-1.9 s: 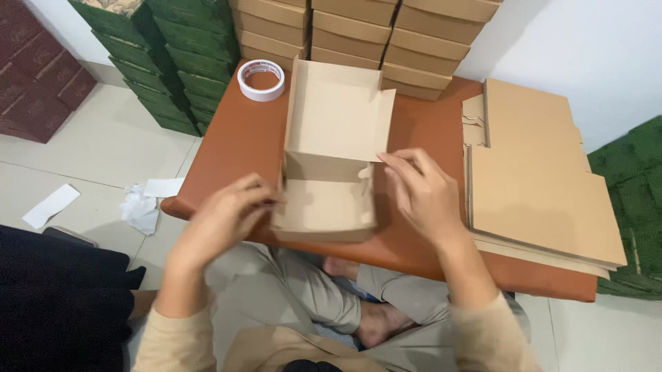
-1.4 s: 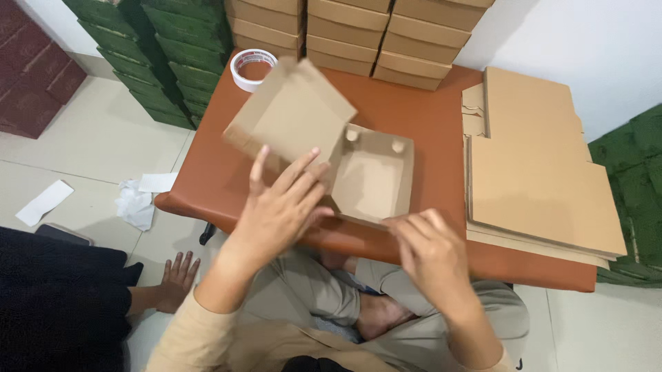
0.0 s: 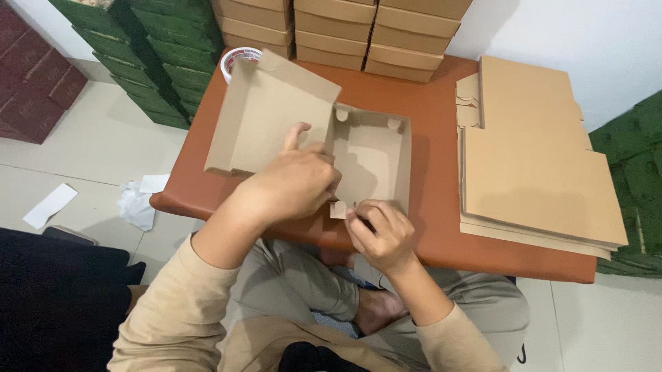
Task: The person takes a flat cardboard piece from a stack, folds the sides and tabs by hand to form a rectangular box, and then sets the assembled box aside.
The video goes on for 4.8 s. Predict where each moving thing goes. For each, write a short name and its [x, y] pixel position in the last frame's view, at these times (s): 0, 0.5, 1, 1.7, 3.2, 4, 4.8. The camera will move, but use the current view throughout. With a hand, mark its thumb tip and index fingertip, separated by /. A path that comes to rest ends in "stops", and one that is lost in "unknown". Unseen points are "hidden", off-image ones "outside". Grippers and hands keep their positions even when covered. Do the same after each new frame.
left hand: [332, 196]/[328, 192] [335, 191]/[329, 199] [341, 192]/[335, 189] [342, 191]/[338, 181] [336, 179]/[353, 160] [345, 203]/[336, 193] [339, 205]/[338, 195]
right hand: [347, 215]/[353, 222] [341, 215]/[343, 219] [341, 210]/[343, 217] [340, 211]/[346, 217] [349, 193]/[356, 203] [348, 196]/[350, 202] [345, 184]/[339, 187]

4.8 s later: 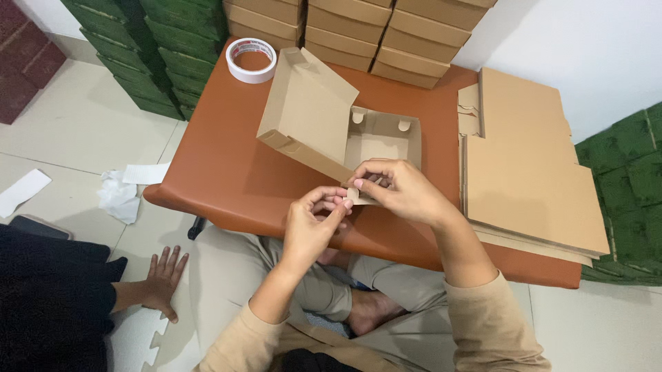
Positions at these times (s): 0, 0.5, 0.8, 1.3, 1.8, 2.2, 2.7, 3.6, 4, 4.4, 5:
brown cardboard box with hinged lid: [341, 129] [369, 136] [372, 137] [369, 139] [362, 134] [372, 136] [372, 167] [393, 175] [385, 169] [373, 158] [368, 156]
left hand: [349, 206]/[348, 195] [343, 200]/[338, 187] [351, 199]/[351, 179] [345, 193]/[344, 199] [316, 177]/[327, 183] [333, 189]/[350, 187] [325, 214]/[325, 205] [331, 217]/[325, 225] [325, 218]/[321, 216] [312, 217]/[313, 218] [311, 214]/[312, 214]
right hand: [358, 185]/[352, 188] [357, 187]/[352, 187] [357, 190]/[356, 191] [359, 187]/[358, 193] [419, 117]/[426, 101] [397, 102]/[397, 86] [366, 120]/[360, 102] [355, 232]/[352, 232] [337, 238]/[337, 244] [323, 227]/[323, 230] [320, 228]/[321, 231]

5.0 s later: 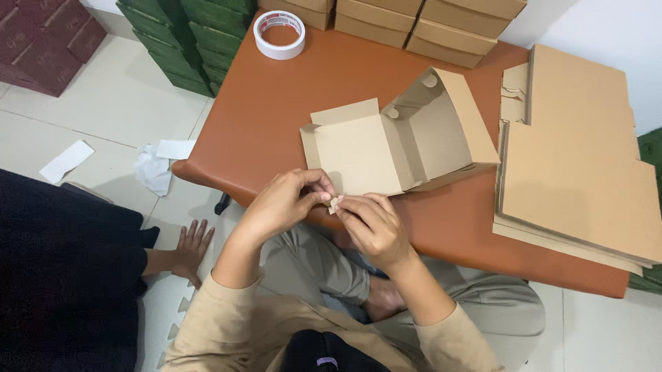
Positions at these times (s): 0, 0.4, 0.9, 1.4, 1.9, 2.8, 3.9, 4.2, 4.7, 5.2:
brown cardboard box with hinged lid: [393, 139] [398, 144] [401, 147] [400, 147] [400, 147] [397, 150] [401, 157] [398, 158] [403, 159] [382, 164]
left hand: [330, 198]/[330, 197] [332, 199]/[335, 198] [330, 204]/[333, 205] [331, 208]/[332, 203] [335, 211]/[339, 203] [334, 203]/[329, 198] [333, 228]/[332, 222] [339, 225]/[333, 219] [342, 226]/[338, 226] [380, 260]/[368, 253]
right hand: [338, 213]/[339, 215] [339, 213]/[340, 217] [339, 214]/[342, 221] [348, 212]/[350, 219] [343, 217]/[344, 217] [344, 217]/[340, 209] [343, 210]/[347, 216] [349, 208]/[351, 214] [347, 207]/[350, 215] [385, 259]/[372, 248]

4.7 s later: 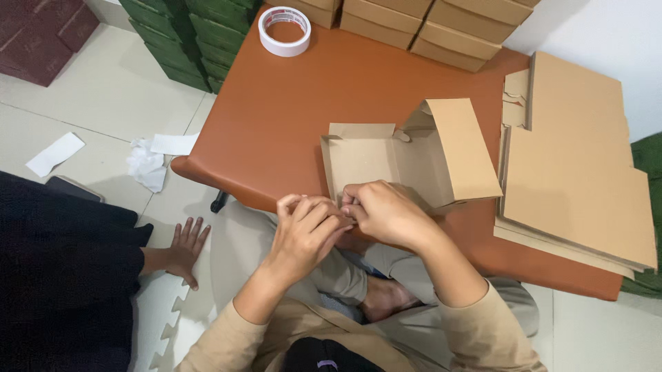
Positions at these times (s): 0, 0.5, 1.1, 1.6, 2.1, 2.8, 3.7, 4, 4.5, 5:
brown cardboard box with hinged lid: [408, 160] [388, 165] [388, 164] [393, 159] [385, 156] [388, 154] [379, 157] [385, 154] [385, 160] [405, 142]
left hand: [345, 226]/[341, 226] [385, 262]/[373, 254] [319, 226]/[336, 203] [354, 218]/[352, 218] [397, 241]/[394, 243] [404, 242]/[399, 247] [400, 244]/[401, 250] [400, 245]/[414, 241] [393, 241]/[401, 244] [370, 177]/[368, 176]
right hand: [350, 207]/[354, 216] [388, 260]/[376, 249] [421, 230]/[415, 236] [407, 237]/[413, 223] [414, 238]/[409, 236] [416, 237]/[409, 233] [416, 242]/[408, 240] [413, 240]/[410, 244] [425, 222]/[415, 212] [400, 236]/[489, 153]

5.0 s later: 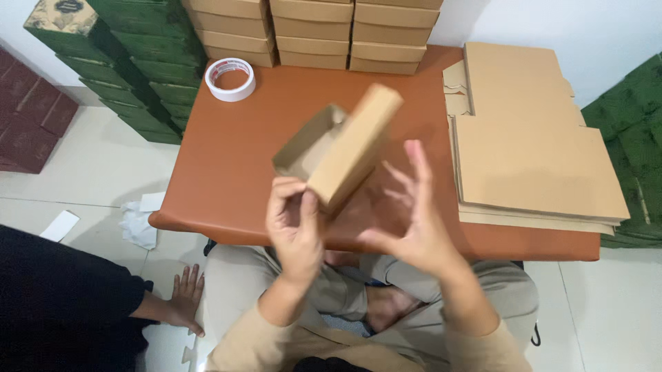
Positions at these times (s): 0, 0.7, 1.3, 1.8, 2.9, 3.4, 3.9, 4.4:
brown cardboard box with hinged lid: [336, 153] [333, 150] [328, 143] [339, 139] [329, 172] [333, 177] stops
left hand: [312, 191]/[311, 190] [283, 154]/[261, 111] [281, 134]/[285, 122] [294, 138]/[295, 127] [274, 202]/[293, 162] [298, 217]/[299, 187] [297, 217]/[296, 197] [305, 214]/[296, 203]
right hand: [358, 239]/[417, 146] [378, 167]/[383, 125] [383, 133]/[375, 110] [389, 121]/[377, 112] [380, 216]/[368, 176] [384, 206]/[376, 181] [384, 205]/[374, 187] [362, 224]/[379, 187]

